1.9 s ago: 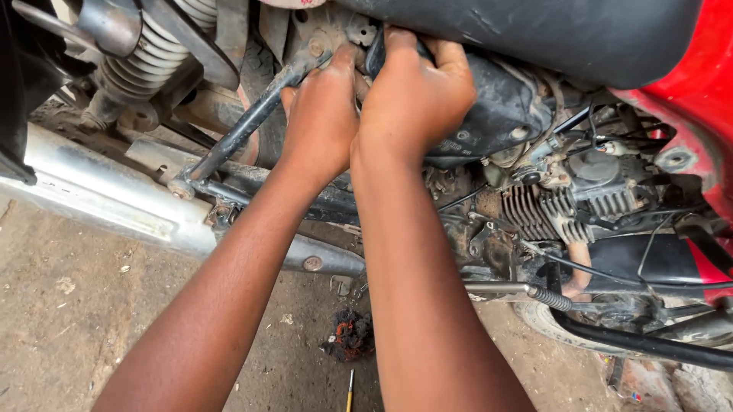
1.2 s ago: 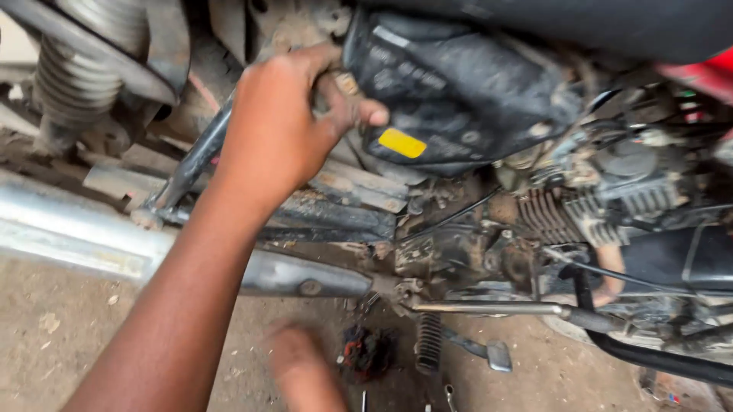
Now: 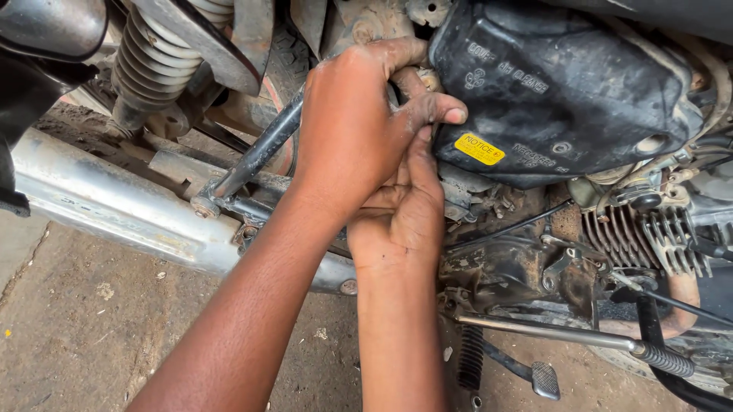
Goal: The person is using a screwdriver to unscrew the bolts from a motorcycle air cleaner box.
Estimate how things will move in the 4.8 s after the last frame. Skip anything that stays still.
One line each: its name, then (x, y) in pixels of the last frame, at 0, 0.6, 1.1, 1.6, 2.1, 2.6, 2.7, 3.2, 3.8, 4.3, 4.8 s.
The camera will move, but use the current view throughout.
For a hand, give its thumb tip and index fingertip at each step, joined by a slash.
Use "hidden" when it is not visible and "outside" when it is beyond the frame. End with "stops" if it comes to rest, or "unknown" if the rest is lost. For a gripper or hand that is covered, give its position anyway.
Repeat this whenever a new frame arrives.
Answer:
long yellow screwdriver with green handle: outside outside outside outside outside (310, 357) (320, 340) (367, 287) (376, 283) (364, 280) (375, 277)
left hand: (462, 107)/(429, 56) (465, 112)/(438, 63) (453, 107)/(443, 56) (425, 122)/(417, 117) (451, 144)/(424, 90) (473, 124)/(430, 63) (466, 122)/(429, 66) (462, 114)/(425, 62) (463, 119)/(426, 75) (467, 120)/(427, 74) (472, 117)/(432, 67)
right hand: (430, 134)/(407, 119) (425, 136)/(415, 109) (428, 138)/(404, 114) (290, 380)/(289, 386) unknown

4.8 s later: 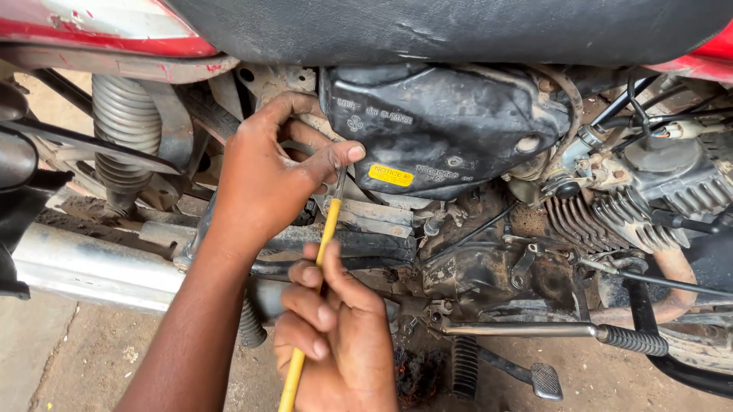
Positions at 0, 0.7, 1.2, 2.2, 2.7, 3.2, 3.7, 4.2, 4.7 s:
long yellow screwdriver with green handle: (312, 303) (307, 302) (309, 305) (309, 314) (306, 312) (306, 316) (293, 320) (288, 284) (290, 272)
left hand: (358, 151)/(323, 116) (356, 151)/(322, 119) (357, 153)/(320, 114) (360, 152)/(325, 124) (360, 184)/(344, 119) (345, 187)/(327, 113) (342, 186)/(326, 114) (326, 106)/(316, 83) (324, 99)/(316, 83)
right hand: (341, 247)/(312, 253) (341, 244)/(312, 245) (343, 230)/(312, 238) (340, 222)/(315, 232) (346, 226)/(321, 231) (337, 239)/(311, 244) (329, 259)/(295, 265) (303, 294)/(283, 268) (302, 288)/(282, 264)

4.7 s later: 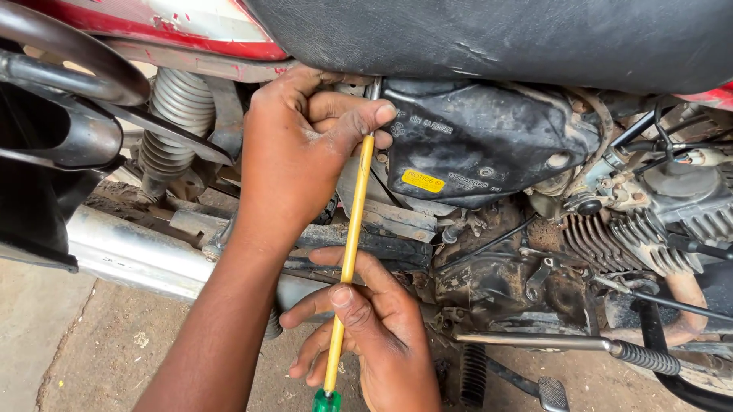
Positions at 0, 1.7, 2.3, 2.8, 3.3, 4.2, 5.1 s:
long yellow screwdriver with green handle: (349, 265) (330, 258) (292, 252) (295, 247) (297, 266) (248, 248) (250, 261)
left hand: (378, 107)/(370, 91) (359, 87)/(368, 109) (345, 124)/(350, 137) (337, 106)/(347, 121) (362, 107)/(365, 85) (351, 98)/(366, 130) (319, 115)/(340, 133)
right hand: (341, 283)/(317, 259) (362, 242)/(320, 227) unknown

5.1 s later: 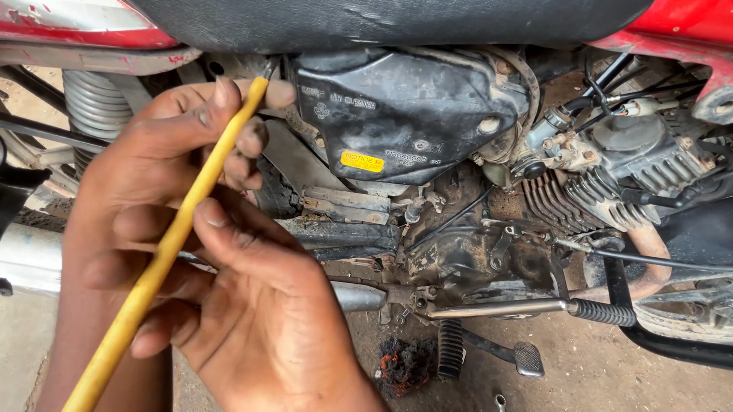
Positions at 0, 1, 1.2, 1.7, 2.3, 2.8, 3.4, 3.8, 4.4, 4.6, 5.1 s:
long yellow screwdriver with green handle: (170, 246) (173, 241) (167, 237) (194, 246) (207, 246) (213, 247) (197, 241) (197, 243) (207, 242) (198, 243) (208, 243)
left hand: (229, 98)/(260, 115) (209, 65)/(263, 90) (222, 81)/(266, 114) (243, 79)/(268, 106) (238, 89)/(279, 77) (249, 91)/(276, 63) (256, 77)/(277, 96) (251, 80)/(261, 134) (252, 70)/(257, 111) (251, 86)/(273, 110) (253, 60)/(279, 100)
right hand: (214, 217)/(177, 226) (228, 193)/(194, 203) (227, 180)/(187, 199) (222, 205)/(182, 229) (238, 217)/(204, 233) (245, 221)/(207, 239) (243, 195)/(193, 194) (242, 197)/(185, 212) (238, 243)/(203, 261) (232, 214)/(186, 234) (242, 211)/(204, 238)

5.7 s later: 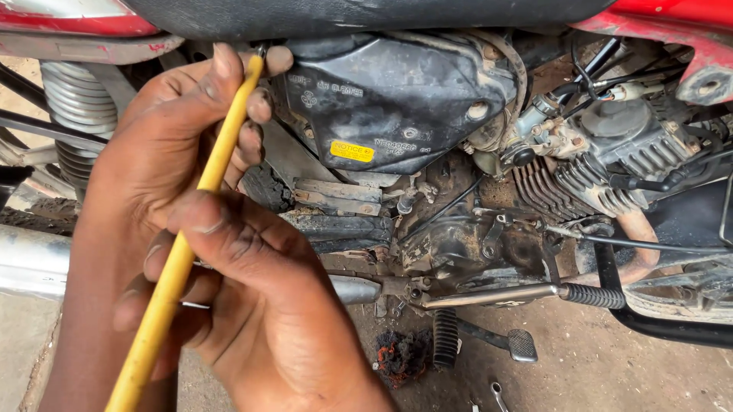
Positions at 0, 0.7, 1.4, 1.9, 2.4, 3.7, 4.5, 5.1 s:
long yellow screwdriver with green handle: (187, 240) (210, 238) (220, 236) (214, 236) (351, 315) (403, 312) (414, 310) (410, 319)
left hand: (227, 47)/(267, 71) (244, 47)/(280, 98) (239, 63)/(285, 54) (235, 65)/(255, 79) (387, 246)/(401, 242) (429, 208)/(430, 193) (424, 210)/(443, 211) (437, 212)/(431, 221)
right hand: (215, 208)/(182, 234) (252, 200)/(210, 223) (243, 214)/(195, 245) (239, 204)/(195, 253) (335, 356)/(317, 374) (389, 328)/(368, 333) (434, 312)/(401, 316) (431, 303)/(399, 311)

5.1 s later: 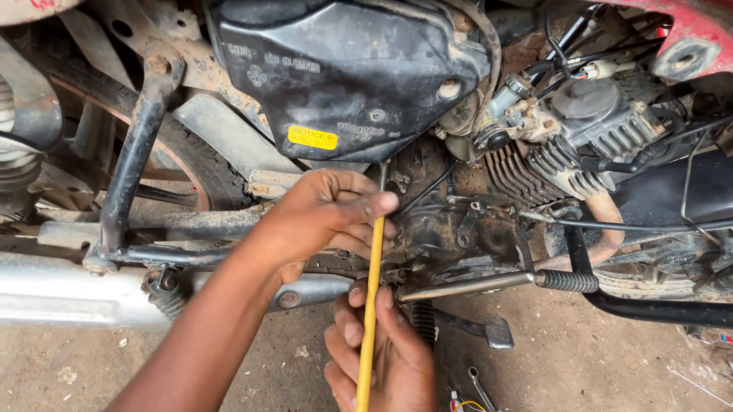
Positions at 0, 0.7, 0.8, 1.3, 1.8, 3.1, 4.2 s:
long yellow screwdriver with green handle: (371, 311) (371, 312) (371, 311) (371, 309) (381, 306) (385, 309) (392, 291)
right hand: (393, 292)/(360, 303) (394, 286)/(357, 295) (394, 288)/(360, 293) (398, 281)/(355, 279) (402, 278)/(363, 277) (401, 274)/(369, 271) (410, 269)/(377, 278)

